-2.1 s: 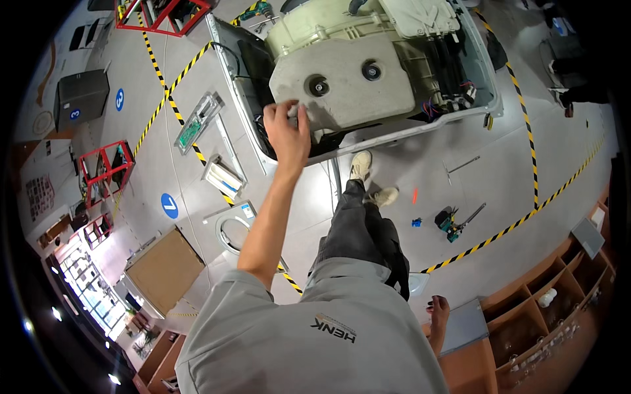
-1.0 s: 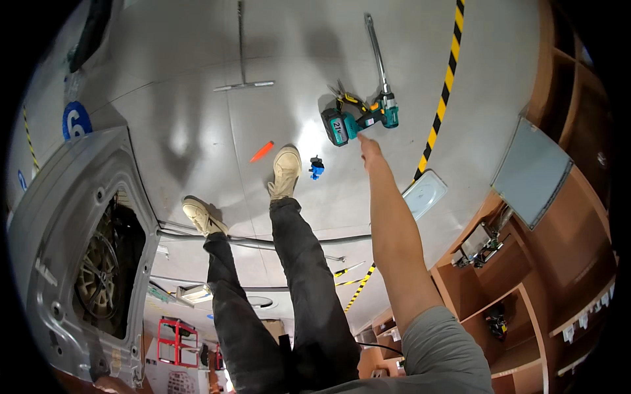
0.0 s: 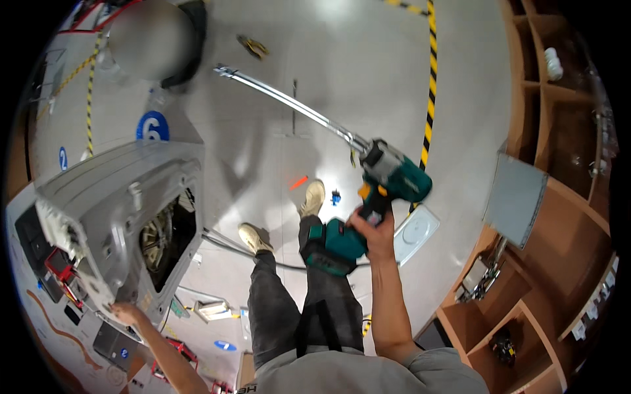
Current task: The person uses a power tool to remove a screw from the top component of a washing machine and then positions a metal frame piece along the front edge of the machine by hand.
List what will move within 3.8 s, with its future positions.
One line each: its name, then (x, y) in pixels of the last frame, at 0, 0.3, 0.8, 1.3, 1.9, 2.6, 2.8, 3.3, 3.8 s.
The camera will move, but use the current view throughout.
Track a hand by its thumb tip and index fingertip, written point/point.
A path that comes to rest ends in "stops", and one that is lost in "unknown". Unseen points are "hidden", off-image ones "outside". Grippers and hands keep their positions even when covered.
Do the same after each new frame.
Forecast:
teal cordless impact wrench with long socket extension: (382, 184) outside outside hidden outside (92, 386) (87, 383) (70, 370) (73, 372)
left hand: (119, 303)/(115, 307) (127, 287)/(123, 289) (117, 315)/(120, 297) (116, 318)/(112, 300) (119, 307)/(109, 304) (126, 306)/(110, 300) stops
right hand: (354, 216)/(364, 197) (242, 369)/(198, 303) outside outside outside/(95, 372) outside/(94, 369) (110, 393)/(91, 368) (91, 386)/(78, 365) (96, 388)/(82, 367)

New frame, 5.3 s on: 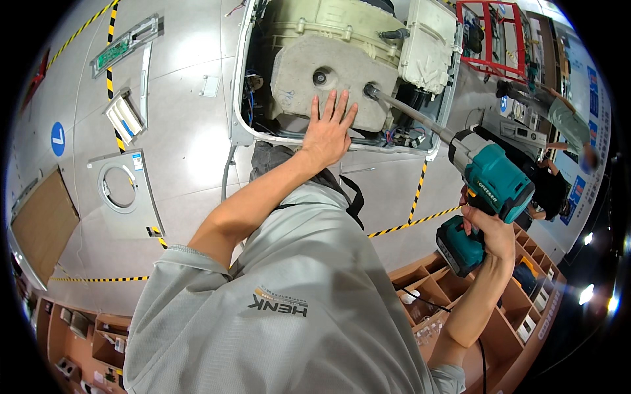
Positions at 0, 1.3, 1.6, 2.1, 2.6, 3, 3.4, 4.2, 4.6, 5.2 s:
teal cordless impact wrench with long socket extension: (487, 185) (503, 205) (480, 189) (465, 167) (463, 141) (458, 142) (452, 144) (455, 142) (450, 144) (449, 142)
right hand: (465, 209)/(467, 190) (475, 229)/(481, 204) (447, 218)/(456, 196) (438, 204)/(444, 182) (439, 179)/(446, 168) (435, 181)/(443, 174) (431, 183)/(441, 175) (434, 187)/(442, 170) (437, 181)/(445, 164) (437, 184)/(446, 160)

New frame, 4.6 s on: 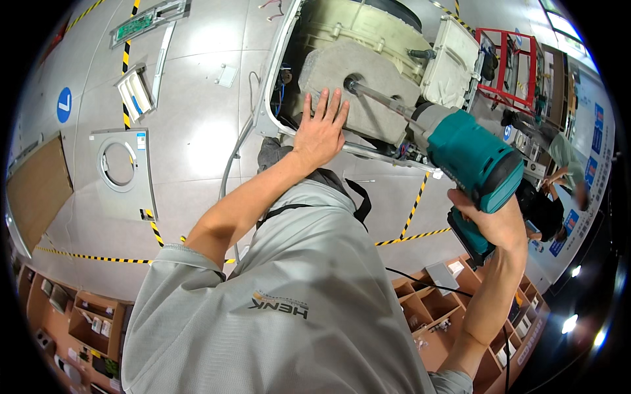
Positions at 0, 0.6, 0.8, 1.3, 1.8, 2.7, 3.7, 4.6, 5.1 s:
teal cordless impact wrench with long socket extension: (469, 163) (469, 160) (467, 160) (468, 160) (501, 246) (432, 318) (397, 278) (291, 237) (165, 176)
left hand: (340, 131)/(348, 103) (341, 132)/(348, 102) (341, 132)/(348, 102) (338, 132)/(346, 102) (339, 129)/(345, 101) outside outside (132, 303)/(118, 277) (75, 245)/(74, 239)
right hand: (455, 194)/(462, 180) (454, 197)/(463, 177) (453, 194)/(462, 172) (457, 195)/(464, 168) (467, 262)/(481, 243) (414, 308)/(421, 302) (390, 268)/(389, 267) (292, 243)/(296, 238) (195, 190)/(197, 169)

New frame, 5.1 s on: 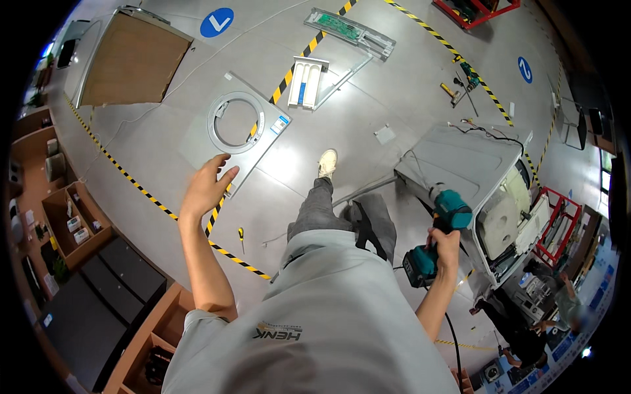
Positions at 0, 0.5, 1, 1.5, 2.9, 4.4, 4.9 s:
teal cordless impact wrench with long socket extension: (448, 215) (472, 130) (439, 92) (416, 95) (403, 100) stops
long gray metal frame bar: (343, 81) (343, 81) (343, 81) (353, 68) (351, 77) (371, 66) (363, 58)
left hand: (237, 168)/(225, 157) (252, 105)/(241, 102) (324, 84)/(317, 87) (335, 89)/(329, 84) (335, 101)/(328, 93) (351, 81)/(344, 67) (344, 67)/(337, 44)
right hand: (431, 230)/(435, 217) (456, 139)/(457, 138) (430, 98)/(433, 100) (416, 100)/(423, 96) (367, 86)/(370, 85) (402, 57)/(399, 54) (420, 32)/(412, 32)

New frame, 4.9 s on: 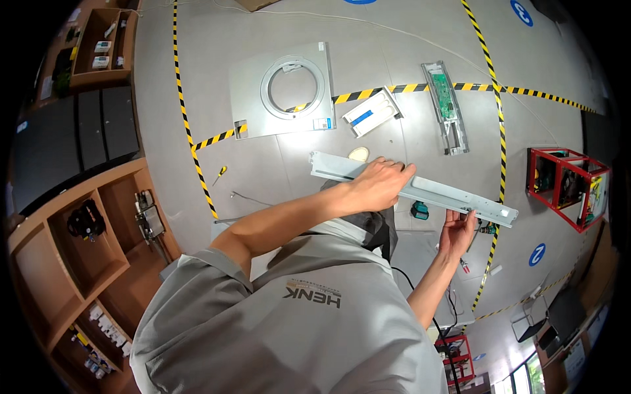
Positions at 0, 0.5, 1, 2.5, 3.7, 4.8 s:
long gray metal frame bar: (416, 187) (423, 189) (433, 202) (459, 317) (484, 325) (491, 321)
left hand: (392, 192)/(408, 172) (394, 193)/(408, 169) (391, 117)/(389, 94) (481, 250)/(468, 242) (508, 267)/(500, 259) (510, 271)/(503, 264)
right hand: (476, 212)/(473, 201) (480, 222)/(475, 209) (478, 255)/(475, 244) (442, 338)/(444, 328) (445, 336)/(438, 342) (446, 332)/(437, 338)

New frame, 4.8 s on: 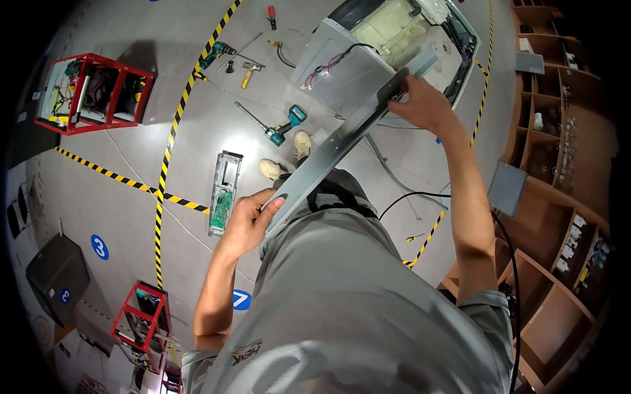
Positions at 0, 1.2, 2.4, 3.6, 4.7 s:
long gray metal frame bar: (344, 144) (346, 128) (338, 77) outside outside
left hand: (282, 199)/(287, 198) (286, 199)/(289, 199) (268, 165)/(275, 168) (108, 14)/(173, 44) (62, 47)/(110, 9)
right hand: (395, 102)/(407, 89) (380, 96)/(387, 92) (378, 52)/(366, 50) outside unknown

